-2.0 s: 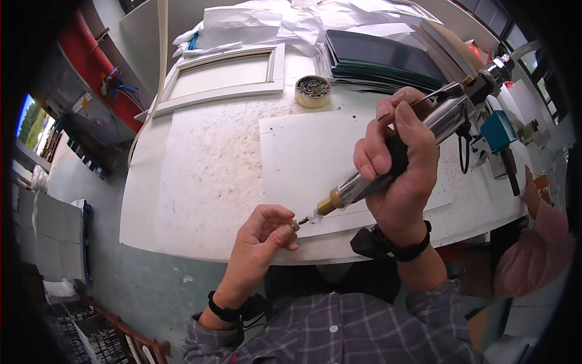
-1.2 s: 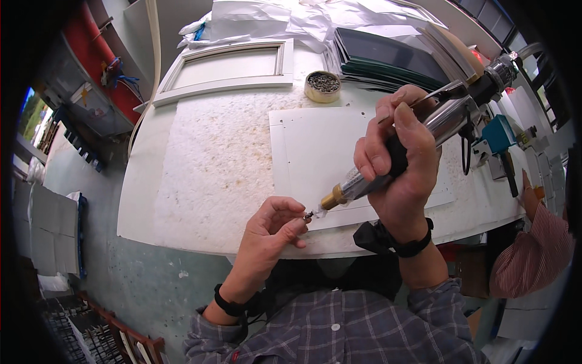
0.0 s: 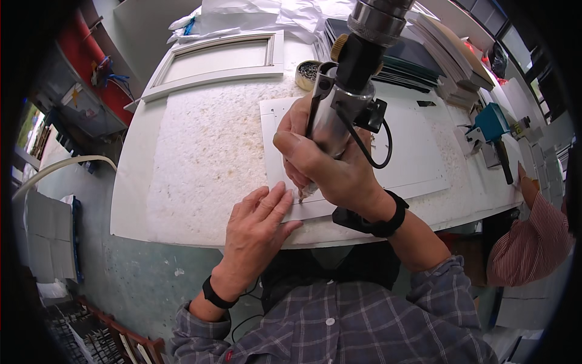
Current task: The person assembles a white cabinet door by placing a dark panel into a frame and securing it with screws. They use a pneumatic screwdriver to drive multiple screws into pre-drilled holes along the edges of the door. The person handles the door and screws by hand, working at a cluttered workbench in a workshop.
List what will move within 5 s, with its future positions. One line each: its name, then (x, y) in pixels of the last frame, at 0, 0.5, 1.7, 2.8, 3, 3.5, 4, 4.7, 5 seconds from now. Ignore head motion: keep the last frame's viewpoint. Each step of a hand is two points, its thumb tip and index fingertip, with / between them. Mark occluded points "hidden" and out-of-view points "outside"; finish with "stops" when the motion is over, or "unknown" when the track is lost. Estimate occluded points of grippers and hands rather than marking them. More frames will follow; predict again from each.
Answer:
pneumatic screwdriver: (335, 118) (390, 90) (482, 117) (374, 29) (361, 26) (354, 25) (303, 13) (296, 19) (290, 22)
small metal screw: (300, 202) (268, 189) stops
small metal screw: hidden hidden hidden (282, 117) (281, 116) (279, 114) (272, 85) (274, 90) (271, 82)
left hand: (293, 224)/(289, 193) (277, 214)/(274, 186) (332, 145)/(328, 141) (278, 116)/(278, 112) (276, 115)/(278, 111) (274, 115)/(276, 109) (265, 103)/(273, 94) (264, 106)/(275, 98) (259, 115)/(270, 98)
right hand: (273, 141)/(287, 147) (351, 72)/(332, 51) (479, 103)/(468, 85) (363, 3)/outside (346, 1)/outside outside outside (267, 14)/(269, 12) (261, 19)/(262, 19)

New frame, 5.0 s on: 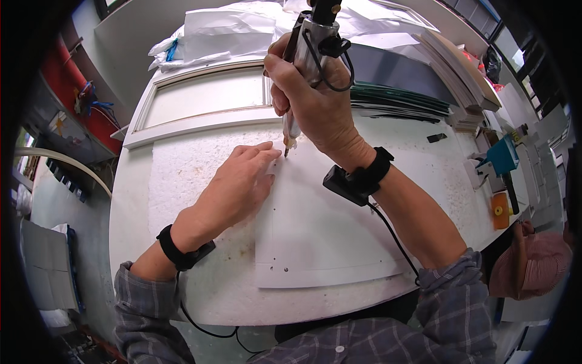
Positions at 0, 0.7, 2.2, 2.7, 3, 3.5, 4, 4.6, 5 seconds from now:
pneumatic screwdriver: (307, 66) (300, 71) (521, 203) (524, 214) (529, 219) (529, 225) (526, 224) (528, 223) (518, 219)
small metal screw: hidden hidden hidden (369, 202) (384, 262) (413, 259) (415, 256) (451, 251) (453, 245)
left hand: (265, 175)/(276, 152) (268, 189)/(274, 157) (357, 190)/(355, 184) (374, 207)/(375, 201) (396, 266)/(397, 262) (426, 260)/(424, 252) (426, 257)/(424, 247) (427, 255)/(431, 244) (430, 251)/(437, 240)
right hand: (267, 62)/(267, 59) (259, 76)/(267, 78) (524, 190)/(522, 169) (527, 200)/(525, 180) (532, 204)/(528, 181) (535, 210)/(532, 186) (531, 211)/(531, 187) (525, 213)/(523, 189) (505, 213)/(505, 192)

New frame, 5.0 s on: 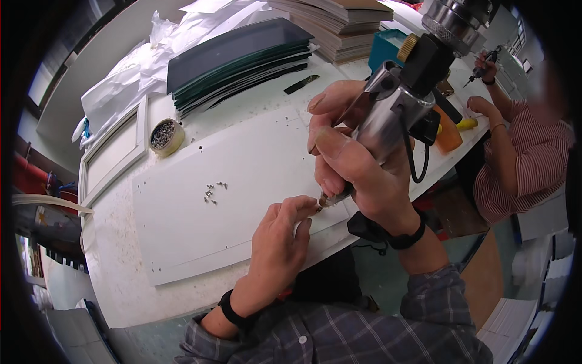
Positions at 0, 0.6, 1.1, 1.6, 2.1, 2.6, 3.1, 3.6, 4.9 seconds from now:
pneumatic screwdriver: (384, 129) (365, 141) (369, 110) (394, 100) (384, 96) (372, 97) (400, 97) (407, 106) (292, 9)
small metal screw: hidden hidden hidden hidden (263, 205) (267, 205) (269, 210) (267, 214) (273, 118)
left hand: (306, 220)/(309, 204) (297, 225)/(308, 196) (198, 210)/(195, 196) (204, 186)/(203, 180) (256, 204)/(255, 199) (260, 206)/(259, 199) (265, 213)/(261, 202) (262, 218)/(257, 205) (264, 134)/(270, 129)
right hand: (319, 136)/(312, 100) (299, 166)/(312, 153) (322, 103)/(307, 68) (363, 81)/(345, 53) (388, 59)/(360, 28) (371, 63)/(343, 36) (400, 62)/(367, 25) (413, 68)/(374, 23) (255, 2)/outside

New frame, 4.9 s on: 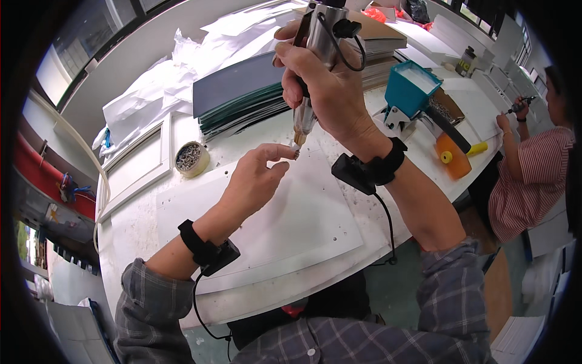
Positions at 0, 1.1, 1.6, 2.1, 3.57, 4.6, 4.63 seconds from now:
pneumatic screwdriver: (316, 56) (299, 72) (319, 72) (370, 106) (380, 132) (387, 151) (387, 153)
small metal screw: hidden hidden hidden hidden (290, 226) (343, 222) (343, 222)
left hand: (286, 165)/(292, 160) (290, 182)/(288, 154) (245, 186)/(246, 172) (232, 220)/(231, 212) (284, 229)/(281, 218) (324, 230)/(332, 217) (324, 230)/(333, 218)
right hand: (283, 49)/(277, 42) (271, 83)/(280, 88) (286, 71)/(280, 61) (353, 89)/(337, 71) (380, 107)/(352, 87) (339, 164)/(335, 145) (339, 165)/(336, 145)

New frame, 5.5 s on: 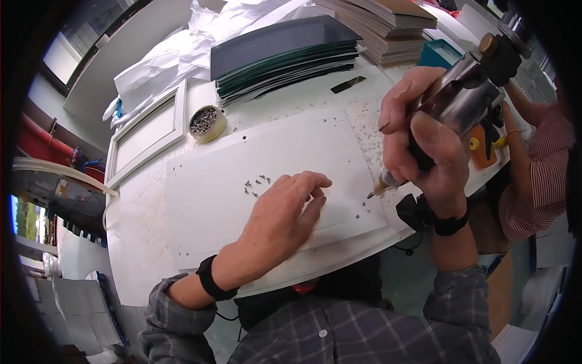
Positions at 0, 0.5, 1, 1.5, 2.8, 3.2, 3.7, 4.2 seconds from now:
pneumatic screwdriver: (446, 116) (443, 116) (450, 107) (447, 105) (423, 85) (394, 75) (379, 83) (421, 92)
small metal screw: hidden hidden (296, 192) (315, 201) (338, 171) (345, 161) stops
left hand: (318, 200)/(322, 185) (257, 182)/(258, 176) (294, 198)/(289, 190) (312, 200)/(308, 188) (336, 177)/(337, 164) (337, 167)/(342, 156) (332, 165)/(339, 150) (246, 174)/(248, 163)
right hand: (415, 115)/(394, 88) (426, 103)/(403, 79) (439, 81)/(413, 59) (449, 83)/(423, 53) (389, 64)/(376, 51) (352, 73)/(346, 72) (338, 95)/(340, 97) (386, 73)/(369, 60)

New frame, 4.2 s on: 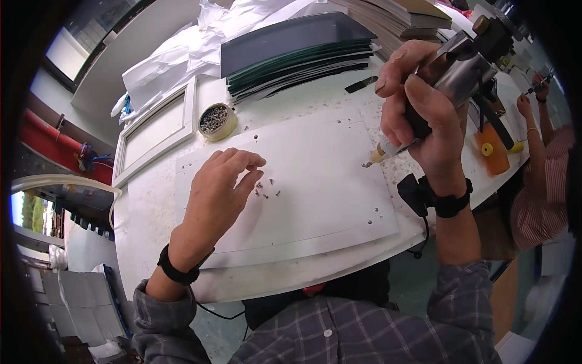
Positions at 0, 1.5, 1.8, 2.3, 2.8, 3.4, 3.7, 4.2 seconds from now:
pneumatic screwdriver: (446, 98) (477, 116) (473, 114) (456, 94) (373, 36) (371, 41) (344, 44) (405, 67)
small metal screw: hidden (330, 192) (329, 191) (342, 173) (353, 121) (358, 116) (355, 118) (332, 121)
left hand: (257, 175)/(260, 164) (323, 191)/(321, 187) (324, 191)/(321, 183) (330, 180)/(328, 167) (335, 137)/(339, 122) (334, 137)/(337, 119) (331, 137)/(336, 119) (247, 199)/(249, 188)
right hand: (411, 76)/(391, 61) (481, 97)/(459, 67) (478, 97)/(454, 66) (446, 63)/(419, 44) (338, 31)/(337, 39) (337, 36)/(342, 48) (312, 54)/(325, 66) (390, 40)/(363, 28)

